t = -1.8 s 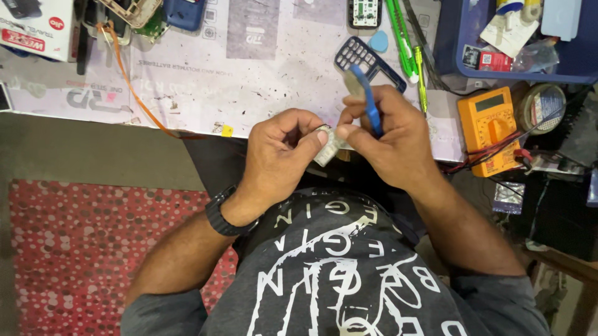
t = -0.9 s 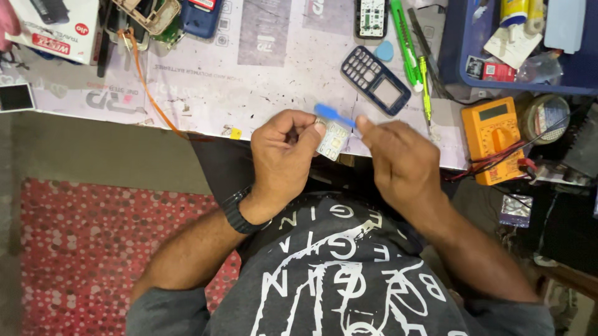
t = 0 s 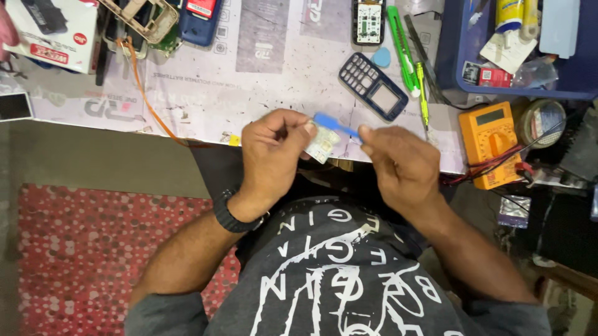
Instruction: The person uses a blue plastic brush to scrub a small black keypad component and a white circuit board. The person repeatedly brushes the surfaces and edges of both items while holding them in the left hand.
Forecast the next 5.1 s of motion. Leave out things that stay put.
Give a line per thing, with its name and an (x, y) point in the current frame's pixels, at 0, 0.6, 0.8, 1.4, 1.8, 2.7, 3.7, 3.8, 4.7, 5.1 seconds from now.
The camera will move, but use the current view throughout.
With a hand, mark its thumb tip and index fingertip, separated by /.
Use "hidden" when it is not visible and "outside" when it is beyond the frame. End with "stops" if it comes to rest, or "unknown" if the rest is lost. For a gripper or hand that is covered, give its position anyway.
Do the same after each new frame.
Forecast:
blue toothbrush: (356, 134) (350, 144) (358, 147) (357, 125) (349, 139) (350, 132) (380, 112) (368, 121) (372, 99) (392, 86)
small phone keypad with white backing: (320, 143) (310, 145) (310, 139) (322, 139) (323, 143) (320, 144) (318, 113) (320, 104) (322, 84) (338, 91)
left hand: (312, 127)/(315, 127) (304, 125)/(305, 124) (304, 123)/(304, 122) (313, 127)/(314, 130) (310, 128)/(311, 129) (311, 129)/(313, 129) (308, 98)/(310, 92) (309, 91)/(312, 85) (314, 84)/(328, 67) (327, 92)/(340, 71)
right hand: (362, 143)/(356, 131) (366, 146)/(358, 133) (362, 150)/(359, 137) (361, 136)/(361, 124) (367, 138)/(362, 129) (371, 142)/(364, 132) (386, 125)/(384, 110) (374, 125)/(375, 110) (379, 121)/(376, 100) (395, 108)/(390, 104)

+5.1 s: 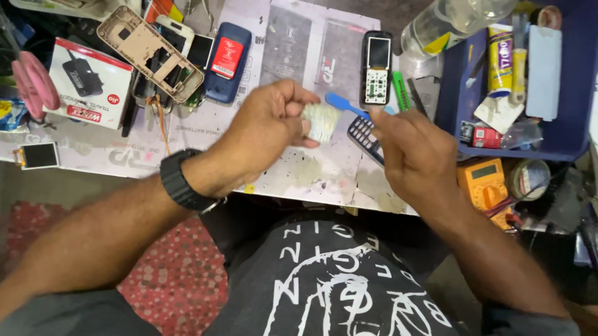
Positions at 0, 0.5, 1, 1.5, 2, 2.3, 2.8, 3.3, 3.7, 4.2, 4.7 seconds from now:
blue toothbrush: (366, 116) (358, 142) (358, 125) (359, 130) (361, 142) (361, 129) (357, 126) (354, 150) (359, 140) (390, 108) (397, 112)
small phone keypad with white backing: (320, 122) (331, 130) (330, 130) (329, 135) (329, 133) (324, 131) (327, 134) (318, 130) (318, 128) (325, 125) (341, 114)
left hand: (309, 122)/(321, 105) (322, 130)/(335, 114) (320, 130)/(336, 116) (320, 136)/(335, 120) (317, 131)/(333, 115) (317, 131)/(331, 114) (316, 136)/(332, 122) (309, 128)/(321, 113) (309, 126)/(321, 110) (316, 126)/(325, 102) (332, 143)/(335, 114)
right hand: (371, 136)/(365, 130) (377, 142)/(368, 126) (373, 138)/(365, 130) (371, 145)/(363, 133) (377, 140)/(373, 129) (369, 140)/(366, 134) (367, 139)/(363, 136) (371, 151)/(369, 147) (369, 150)/(368, 137) (356, 131)/(363, 109) (360, 124)/(368, 115)

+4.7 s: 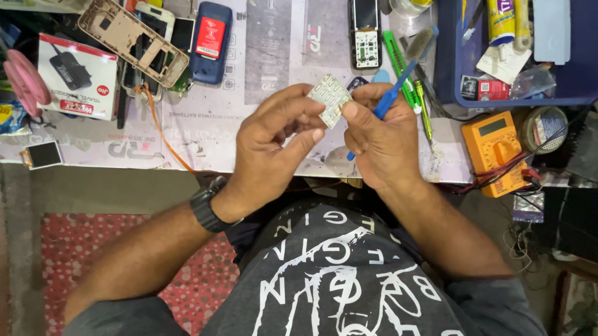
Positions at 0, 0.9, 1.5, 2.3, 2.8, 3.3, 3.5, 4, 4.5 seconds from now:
blue toothbrush: (392, 92) (386, 103) (385, 108) (369, 136) (356, 137) (351, 134) (350, 136) (365, 121) (364, 128)
small phone keypad with white backing: (329, 101) (324, 104) (325, 108) (317, 109) (322, 111) (324, 114) (323, 115) (315, 121) (320, 117)
left hand: (320, 135)/(320, 103) (317, 129)/(317, 112) (317, 130)/(319, 118) (306, 133)/(310, 113) (307, 134)/(315, 116) (312, 136)/(315, 120) (309, 138)/(313, 120) (305, 140)/(309, 123) (305, 137)/(310, 117)
right hand: (351, 110)/(361, 98) (345, 121)/(356, 111) (342, 127)/(349, 115) (366, 145)/(367, 121) (373, 137)/(358, 123) (369, 132)/(361, 126) (364, 133)/(358, 123) (374, 128)/(367, 116) (369, 138)/(362, 125)

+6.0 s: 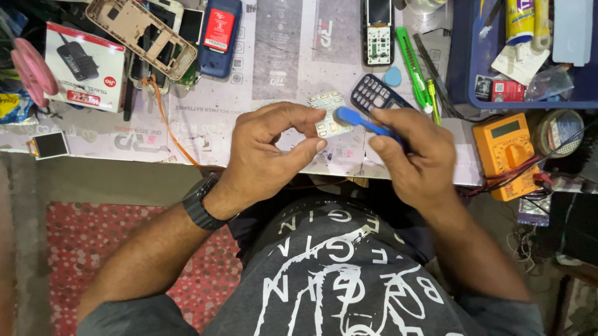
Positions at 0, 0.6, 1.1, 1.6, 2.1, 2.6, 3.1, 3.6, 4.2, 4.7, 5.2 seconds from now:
blue toothbrush: (377, 129) (380, 100) (382, 103) (355, 142) (375, 124) (366, 118) (390, 101) (387, 98) (362, 125) (353, 140) (354, 136)
small phone keypad with white backing: (330, 114) (331, 118) (331, 117) (324, 113) (321, 114) (333, 127) (316, 134) (318, 150) (309, 142) (303, 141) (303, 137)
left hand: (319, 143)/(323, 114) (315, 142)/(319, 129) (320, 144)/(321, 127) (306, 133)/(313, 120) (310, 139)/(311, 122) (320, 139)/(313, 103) (324, 146)/(315, 129) (327, 150)/(334, 131) (316, 140)/(317, 123) (309, 132)/(307, 114) (309, 128)/(305, 113)
right hand: (373, 142)/(378, 116) (344, 132)/(354, 119) (341, 132)/(352, 120) (372, 144)/(360, 129) (379, 135)/(376, 114) (347, 144)/(346, 115) (342, 136)/(349, 114) (345, 139)/(352, 114) (366, 141)/(362, 123) (370, 147)/(357, 128) (367, 138)/(361, 120)

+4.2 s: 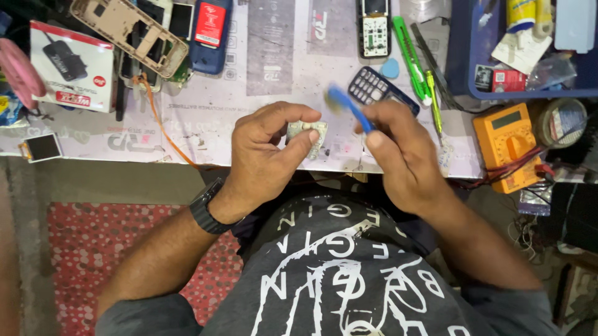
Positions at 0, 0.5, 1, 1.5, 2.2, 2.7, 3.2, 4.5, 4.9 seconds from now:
blue toothbrush: (362, 119) (352, 134) (354, 130) (354, 126) (366, 125) (353, 129) (367, 109) (367, 142) (362, 127)
small phone keypad with white backing: (307, 137) (301, 136) (301, 132) (298, 128) (300, 126) (296, 124) (324, 133) (319, 128) (319, 128)
left hand: (314, 136)/(315, 118) (307, 126)/(304, 107) (307, 122)/(303, 107) (306, 122)/(303, 103) (301, 116)/(297, 99) (301, 117)/(298, 100) (330, 132)/(329, 108) (312, 119)/(320, 123) (313, 117)/(320, 119)
right hand: (366, 135)/(362, 116) (371, 141)/(357, 122) (367, 132)/(361, 114) (372, 138)/(361, 122) (376, 135)/(362, 122) (382, 134)/(368, 120) (343, 135)/(348, 115) (380, 155)/(371, 128) (381, 142)/(365, 117)

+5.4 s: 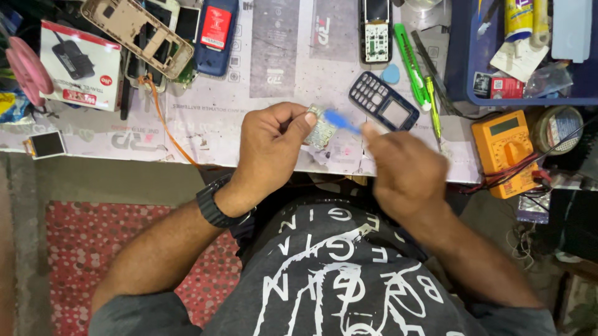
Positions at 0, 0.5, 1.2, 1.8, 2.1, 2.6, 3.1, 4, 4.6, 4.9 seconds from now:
blue toothbrush: (362, 133) (351, 136) (355, 125) (348, 135) (368, 125) (344, 133) (347, 134) (392, 93) (413, 95) (413, 94)
small phone keypad with white backing: (319, 128) (319, 127) (316, 128) (324, 128) (317, 126) (317, 121) (319, 119) (336, 131) (343, 131) (344, 129)
left hand: (312, 117)/(316, 123) (308, 119)/(314, 124) (307, 115)/(318, 118) (312, 118)/(324, 120) (307, 116)/(319, 118) (301, 109)/(316, 111) (308, 107)/(318, 110) (318, 125)/(326, 108) (327, 157)/(311, 104) (325, 155)/(319, 118)
right hand: (375, 142)/(364, 120) (375, 143)/(362, 121) (369, 142)/(355, 124) (365, 142)/(354, 124) (371, 137)/(360, 119) (367, 139)/(355, 122) (362, 140)/(349, 125) (352, 125)/(359, 99) (361, 125)/(371, 113) (362, 125)/(373, 112)

